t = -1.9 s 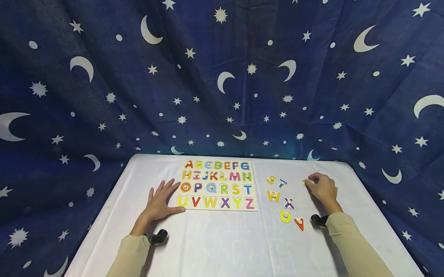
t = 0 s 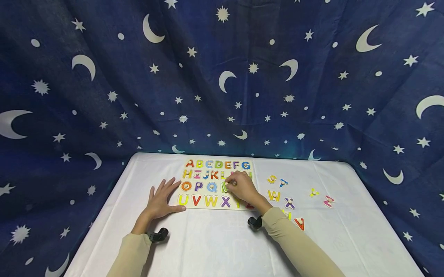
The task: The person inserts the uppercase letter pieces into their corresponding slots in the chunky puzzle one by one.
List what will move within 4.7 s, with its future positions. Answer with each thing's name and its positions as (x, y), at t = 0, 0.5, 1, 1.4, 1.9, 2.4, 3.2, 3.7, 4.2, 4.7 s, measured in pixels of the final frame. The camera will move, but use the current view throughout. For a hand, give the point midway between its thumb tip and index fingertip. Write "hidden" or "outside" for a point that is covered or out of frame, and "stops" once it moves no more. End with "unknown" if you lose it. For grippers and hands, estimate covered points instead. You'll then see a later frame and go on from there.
yellow-orange letter S piece: (272, 179) (272, 179) (272, 179) (272, 179) (272, 179) (272, 179) (271, 180) (267, 178) (239, 186) (236, 188)
right hand: (227, 185) (226, 187) (226, 188) (228, 185) (254, 182) (276, 180) (274, 180) (270, 178) (242, 186) (238, 190)

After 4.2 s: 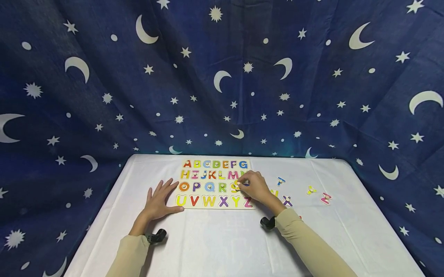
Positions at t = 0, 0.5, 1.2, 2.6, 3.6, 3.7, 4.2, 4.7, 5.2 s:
blue letter T piece: (280, 182) (280, 182) (280, 182) (281, 181) (245, 187) stops
right hand: (240, 185) (236, 189) (236, 189) (284, 183) (247, 188) (248, 188) (248, 189) (259, 186) (272, 196)

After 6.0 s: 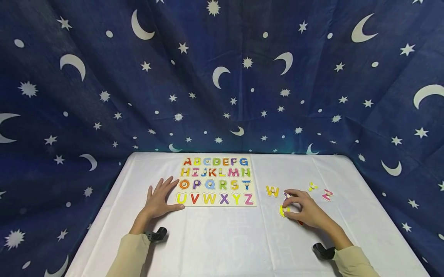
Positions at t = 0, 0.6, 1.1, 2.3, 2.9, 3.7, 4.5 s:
yellow letter U piece: (284, 211) (270, 194) (221, 185) (181, 198) stops
right hand: (287, 214) (271, 197) (221, 187) (181, 200) (188, 190) (246, 187) (296, 219)

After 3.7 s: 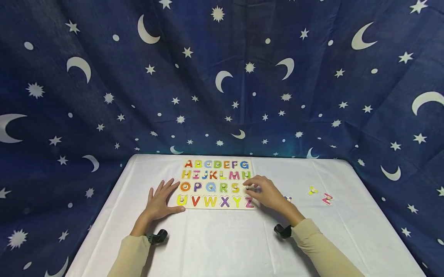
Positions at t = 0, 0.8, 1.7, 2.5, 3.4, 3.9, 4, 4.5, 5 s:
red letter V piece: hidden (298, 220) (291, 215) (211, 193) (196, 201) stops
right hand: (246, 190) (297, 222) (292, 213) (212, 194) (194, 202) (198, 196) (203, 191) (243, 185) (274, 196)

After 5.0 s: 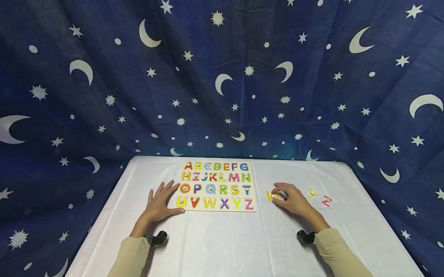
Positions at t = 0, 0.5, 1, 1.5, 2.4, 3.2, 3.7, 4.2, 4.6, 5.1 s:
yellow-orange letter W piece: (271, 196) (271, 196) (256, 190) (220, 197) (209, 202) stops
purple letter X piece: (288, 203) (288, 203) (288, 203) (288, 203) (288, 203) (288, 203) (288, 203) (287, 203) (275, 197) (237, 196)
right hand: (274, 198) (275, 199) (258, 192) (222, 198) (210, 205) (262, 192) (287, 204) (290, 205) (278, 199) (240, 198)

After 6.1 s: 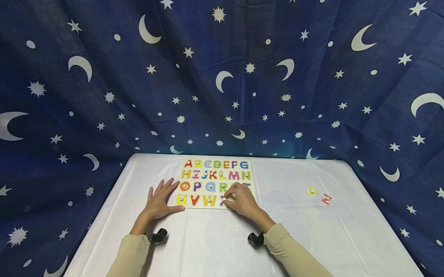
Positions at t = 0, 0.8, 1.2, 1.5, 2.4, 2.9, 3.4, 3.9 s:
yellow letter Y piece: (312, 191) (312, 191) (312, 191) (312, 190) (312, 189) (312, 190) (291, 183) (261, 185)
right hand: (225, 202) (230, 197) (271, 185) (296, 185) (315, 193) (315, 192) (294, 185) (263, 186)

